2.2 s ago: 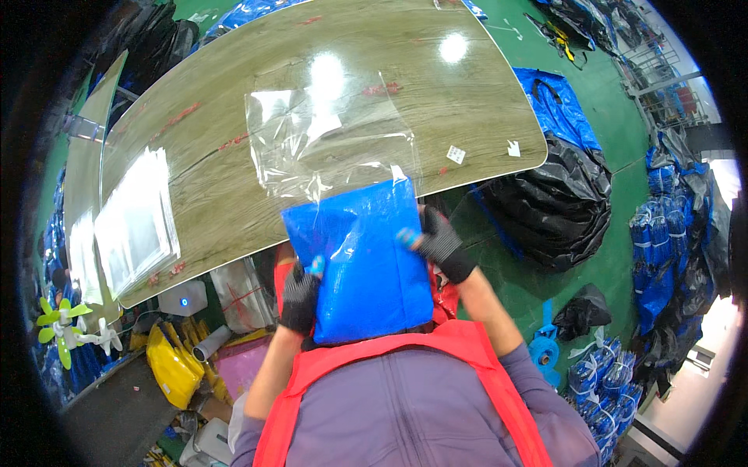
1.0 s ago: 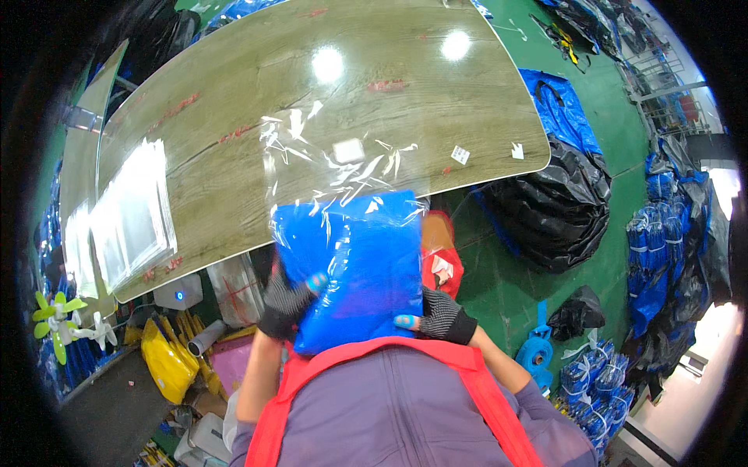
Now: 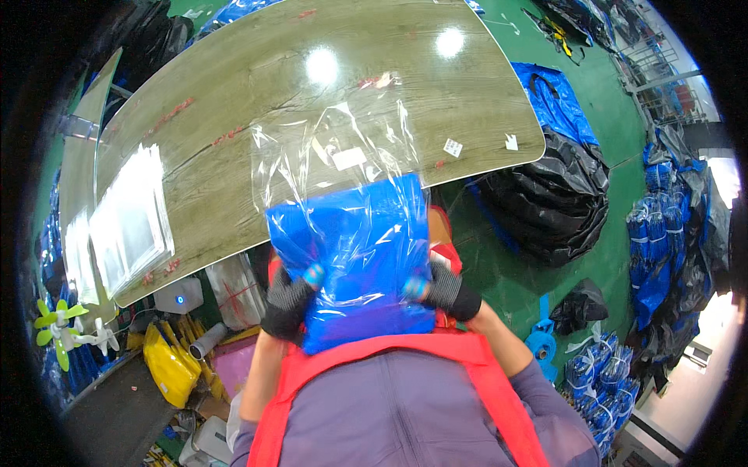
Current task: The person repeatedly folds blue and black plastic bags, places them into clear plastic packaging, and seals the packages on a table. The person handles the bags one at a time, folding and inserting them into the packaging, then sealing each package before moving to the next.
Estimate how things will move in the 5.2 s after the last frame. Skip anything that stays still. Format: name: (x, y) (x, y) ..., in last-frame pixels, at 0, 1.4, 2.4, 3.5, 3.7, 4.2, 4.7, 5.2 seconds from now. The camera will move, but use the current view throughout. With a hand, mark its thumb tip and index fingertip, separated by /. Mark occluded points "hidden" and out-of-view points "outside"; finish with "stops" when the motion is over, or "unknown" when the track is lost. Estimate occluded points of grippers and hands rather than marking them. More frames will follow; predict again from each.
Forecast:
folded blue and black bag: (354, 263) (346, 265) (364, 225) (344, 257) (335, 249) (340, 248) (353, 227) (346, 253)
clear plastic packaging sleeve: (345, 210) (343, 250) (367, 235) (344, 257) (335, 249) (337, 230) (349, 211) (343, 240)
left hand: (313, 276)/(309, 248) (278, 253)/(291, 239) (302, 231)/(263, 182) (304, 219)/(302, 210) (277, 222)/(267, 192) (247, 153)/(254, 165) (281, 155)/(291, 121) (260, 185)/(278, 184)
right hand: (398, 278)/(386, 244) (393, 262)/(383, 235) (425, 161)/(407, 122) (342, 237)/(338, 186) (389, 218)/(371, 187) (379, 127)/(382, 109) (315, 92)/(300, 101) (397, 152)/(384, 161)

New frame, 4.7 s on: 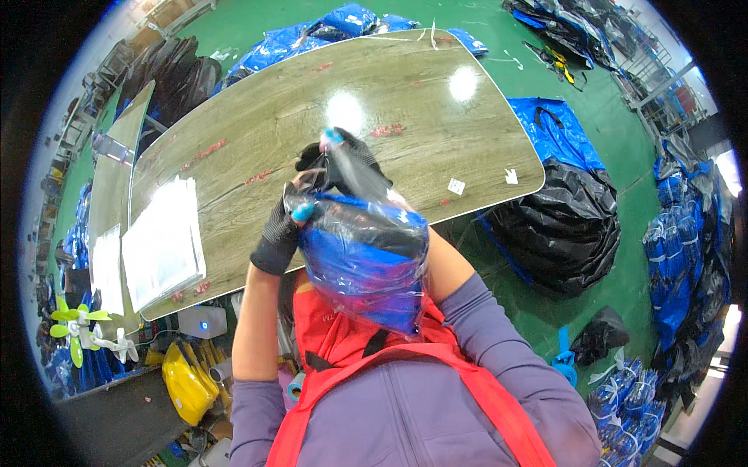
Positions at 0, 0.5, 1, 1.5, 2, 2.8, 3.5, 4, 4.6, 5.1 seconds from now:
folded blue and black bag: (366, 257) (360, 280) (350, 280) (353, 265) (350, 262) (363, 281) (342, 23) hidden hidden hidden
clear plastic packaging sleeve: (362, 243) (357, 268) (345, 254) (346, 247) (346, 244) (364, 278) (342, 23) hidden hidden hidden
large blue and black bag with handles: (561, 181) (561, 181) (561, 181) (561, 181) (561, 181) (561, 181) (550, 129) (426, 151) (360, 191) (346, 184)
left hand: (305, 193)/(313, 166) (287, 219)/(302, 219) (244, 177)/(268, 185) (272, 180)/(285, 173) (255, 177)/(272, 173) (310, 236)/(282, 197) (258, 124)/(278, 118) (189, 131)/(227, 122) (205, 236)/(203, 230) (428, 314)/(451, 289)
right hand: (332, 142)/(320, 149) (401, 191)/(393, 200) (406, 137)/(399, 138) (286, 169)/(281, 161) (460, 50)/(454, 49) (359, 245)/(344, 198) (593, 123)/(594, 132) (484, 311)/(475, 297) (510, 152)/(514, 156) (417, 74)/(431, 64)

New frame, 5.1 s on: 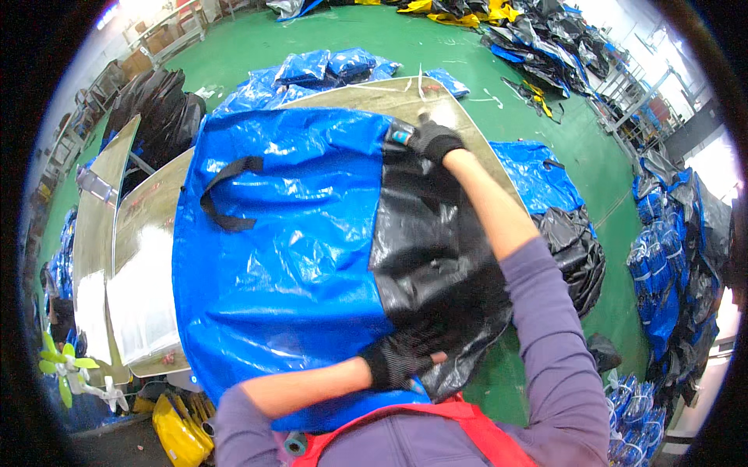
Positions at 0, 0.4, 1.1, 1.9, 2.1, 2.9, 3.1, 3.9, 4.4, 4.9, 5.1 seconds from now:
large blue and black bag with handles: (339, 257) (320, 226) (373, 245) (333, 277) (314, 300) (341, 262) (334, 267) (341, 225) (352, 237) (371, 258) (348, 264)
left hand: (426, 377)/(447, 353) (447, 384)/(463, 364) (344, 281)/(336, 241) (205, 404)/(204, 397) (222, 426)/(214, 423) (289, 392)/(281, 370) (423, 387)/(438, 364) (187, 171)/(186, 170) (352, 276)/(358, 229) (383, 260)/(387, 226) (388, 257)/(385, 224)
right hand: (408, 132)/(420, 119) (398, 107)/(402, 102) (518, 192)/(523, 187) (455, 207)/(461, 173) (456, 199)/(462, 168) (442, 185)/(447, 162) (353, 161)/(362, 133) (455, 211)/(456, 175) (474, 163)/(478, 167) (519, 246)/(513, 247) (481, 263)/(479, 218)

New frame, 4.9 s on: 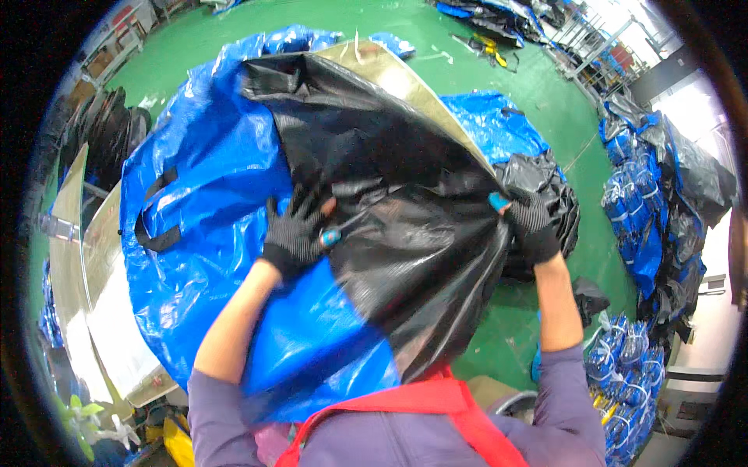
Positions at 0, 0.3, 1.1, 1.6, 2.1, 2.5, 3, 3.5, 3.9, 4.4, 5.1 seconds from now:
large blue and black bag with handles: (313, 239) (299, 242) (297, 246) (303, 243) (288, 229) (292, 206) (312, 239) (311, 252) (312, 254) (323, 250) (291, 231)
left hand: (338, 236)/(337, 199) (343, 231)/(335, 197) (242, 412)/(247, 399) (366, 384)/(352, 353) (264, 229)/(249, 191) (294, 189)/(290, 156) (182, 238)/(179, 215) (131, 206)/(121, 180) (245, 227)/(230, 199) (382, 279)/(386, 227) (187, 345)/(172, 334)
right hand: (480, 199)/(475, 201) (439, 223)/(428, 175) (305, 169)/(310, 123) (299, 158)/(309, 117) (315, 166)/(292, 141) (308, 83)/(306, 71) (370, 194)/(337, 187) (358, 224)/(319, 203) (366, 174)/(364, 137) (423, 304)/(415, 289) (376, 200)/(397, 205)

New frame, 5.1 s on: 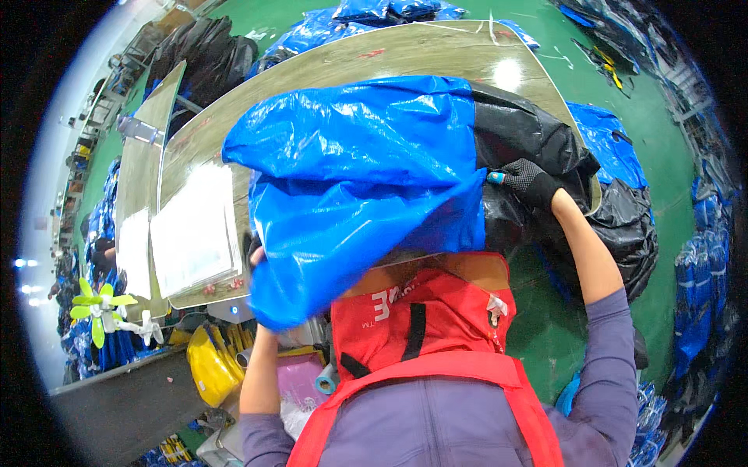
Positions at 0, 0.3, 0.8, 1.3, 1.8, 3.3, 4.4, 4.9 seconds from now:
large blue and black bag with handles: (403, 181) (413, 196) (414, 195) (416, 193) (423, 185) (410, 197) (431, 198) (436, 198)
left hand: (257, 261)/(245, 247) (253, 272)/(248, 255) (345, 256)/(329, 215) (340, 231)/(330, 210) (442, 213)/(454, 179) (252, 258)/(245, 260) (322, 196)/(305, 162) (461, 206)/(456, 156)
right hand: (490, 177)/(506, 189) (504, 192)/(509, 194) (496, 197)/(513, 170) (492, 145)/(484, 116) (511, 242)/(508, 216) (480, 138)/(498, 139) (447, 212)/(435, 165) (528, 158)/(525, 135)

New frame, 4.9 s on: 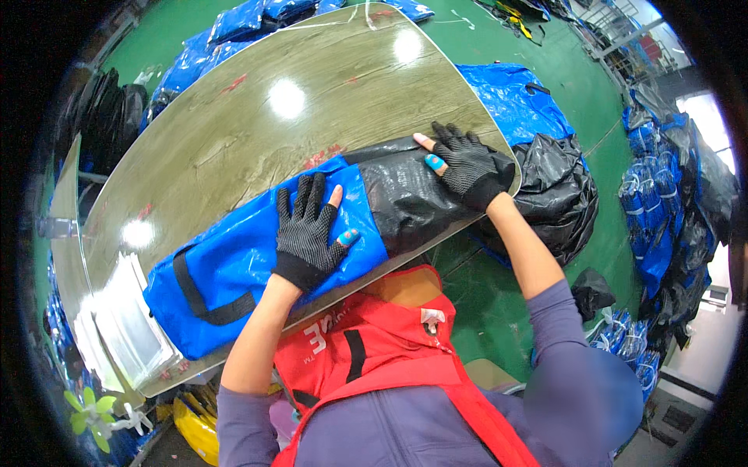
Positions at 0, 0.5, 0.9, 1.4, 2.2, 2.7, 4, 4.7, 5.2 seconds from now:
large blue and black bag with handles: (330, 233) (342, 229) (335, 236) (352, 299) (339, 280) (311, 262) (315, 245) (308, 258) (301, 299)
left hand: (358, 234)/(339, 181) (411, 230)/(400, 179) (389, 221)/(357, 147) (347, 392)/(347, 345) (359, 416)/(360, 391) (237, 252)/(194, 216) (159, 271)/(152, 274) (202, 234)/(188, 221) (317, 249)/(311, 228)
right hand: (425, 156)/(418, 129) (486, 177)/(495, 162) (462, 179)/(499, 142) (452, 217)/(424, 178) (424, 74)/(436, 44) (400, 140)/(400, 106) (486, 182)/(502, 186) (418, 116)/(444, 68) (348, 255)/(343, 192)

